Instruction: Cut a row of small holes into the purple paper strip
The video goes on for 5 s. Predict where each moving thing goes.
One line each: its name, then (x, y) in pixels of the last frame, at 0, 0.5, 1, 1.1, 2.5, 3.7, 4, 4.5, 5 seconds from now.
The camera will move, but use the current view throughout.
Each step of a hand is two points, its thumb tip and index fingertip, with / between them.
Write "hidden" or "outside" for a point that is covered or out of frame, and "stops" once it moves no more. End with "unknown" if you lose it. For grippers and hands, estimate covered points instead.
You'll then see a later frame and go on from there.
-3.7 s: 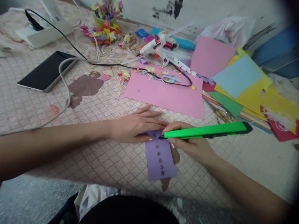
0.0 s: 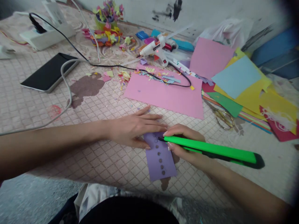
purple paper strip with holes: (159, 154) (159, 154) (160, 154) (160, 154) (161, 148) stops
green utility knife: (210, 150) (209, 151) (210, 158) (211, 158) (210, 155) (207, 155) (212, 155) (209, 155) (207, 156)
left hand: (150, 149)/(170, 133) (151, 149)/(167, 131) (152, 149)/(167, 130) (152, 149)/(167, 131) (153, 152)/(171, 124) (152, 152)/(173, 121) (153, 153)/(173, 123) (153, 152)/(172, 124) (153, 154)/(172, 123)

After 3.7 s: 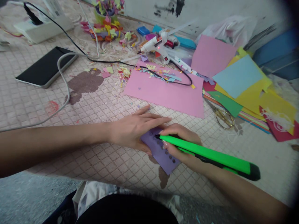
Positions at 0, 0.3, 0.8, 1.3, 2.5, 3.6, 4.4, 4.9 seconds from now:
green utility knife: (207, 154) (212, 154) (209, 154) (208, 155) (209, 154) (209, 151) (205, 141) (205, 141)

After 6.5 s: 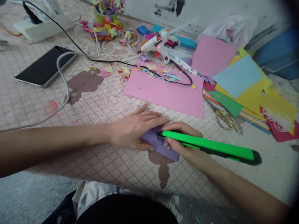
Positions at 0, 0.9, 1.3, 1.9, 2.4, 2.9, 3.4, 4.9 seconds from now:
purple paper strip with holes: (159, 141) (159, 140) (159, 140) (159, 139) (159, 137) (158, 135) stops
left hand: (153, 149)/(169, 122) (154, 149)/(169, 123) (155, 150)/(170, 123) (157, 150)/(169, 124) (150, 143)/(168, 123) (157, 147)/(165, 119) (154, 149)/(165, 120) (154, 145)/(165, 118)

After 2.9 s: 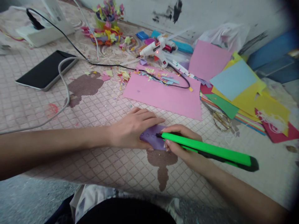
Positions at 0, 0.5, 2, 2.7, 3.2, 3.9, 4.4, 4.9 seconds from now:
green utility knife: (207, 149) (201, 147) (203, 147) (200, 147) (198, 149) (202, 149) (201, 148) (204, 142)
left hand: (156, 150)/(164, 122) (153, 151)/(163, 122) (153, 148)/(163, 120) (149, 145)/(163, 121) stops
right hand: (166, 141)/(164, 134) (163, 139)/(159, 133) (165, 138)/(161, 131) (164, 138)/(159, 134) (163, 140)/(158, 135) (163, 140)/(160, 134) (163, 138)/(159, 133) (167, 134)/(165, 129)

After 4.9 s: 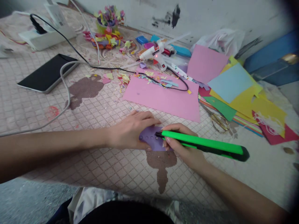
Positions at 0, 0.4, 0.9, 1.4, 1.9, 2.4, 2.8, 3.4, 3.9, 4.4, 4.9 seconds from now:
green utility knife: (202, 144) (206, 146) (200, 149) (198, 147) (201, 147) (202, 149) (201, 149) (200, 149) (208, 150) (208, 147) (208, 150)
left hand: (150, 147)/(160, 125) (152, 148)/(160, 125) (147, 144)/(159, 123) (148, 145)/(159, 124) (151, 145)/(158, 126) (152, 144)/(157, 127) (152, 145)/(157, 127) (154, 141)/(159, 125) (147, 152)/(164, 131) (141, 153)/(161, 133) (148, 156)/(162, 133)
right hand: (166, 136)/(164, 131) (167, 137)/(165, 131) (162, 141)/(159, 135) (162, 141)/(158, 135) (163, 140)/(160, 134) (163, 140)/(160, 135) (164, 140)/(160, 134) (163, 140)/(160, 135) (167, 139)/(164, 132) stops

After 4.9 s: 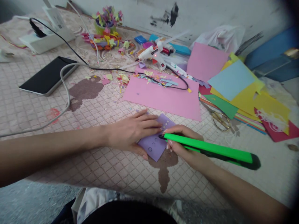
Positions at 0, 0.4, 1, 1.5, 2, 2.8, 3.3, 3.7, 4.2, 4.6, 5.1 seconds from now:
green utility knife: (209, 149) (211, 149) (211, 149) (210, 150) (211, 150) (211, 150) (217, 147) (215, 151) (214, 153) (213, 154) (218, 154)
left hand: (149, 156)/(163, 133) (146, 151)/(165, 132) (153, 143)/(165, 126) (150, 147)/(162, 130) (151, 149)/(162, 130) (150, 147)/(162, 130) (150, 148)/(162, 131) (153, 151)/(164, 130) unknown
right hand: (168, 140)/(165, 134) (170, 141)/(167, 136) (170, 142)/(167, 136) (170, 141)/(166, 137) (171, 142)/(167, 139) (170, 141)/(166, 138) (173, 139)/(170, 136) (172, 142)/(169, 138) (171, 141)/(168, 140) (171, 143)/(166, 140) (174, 144)/(170, 139)

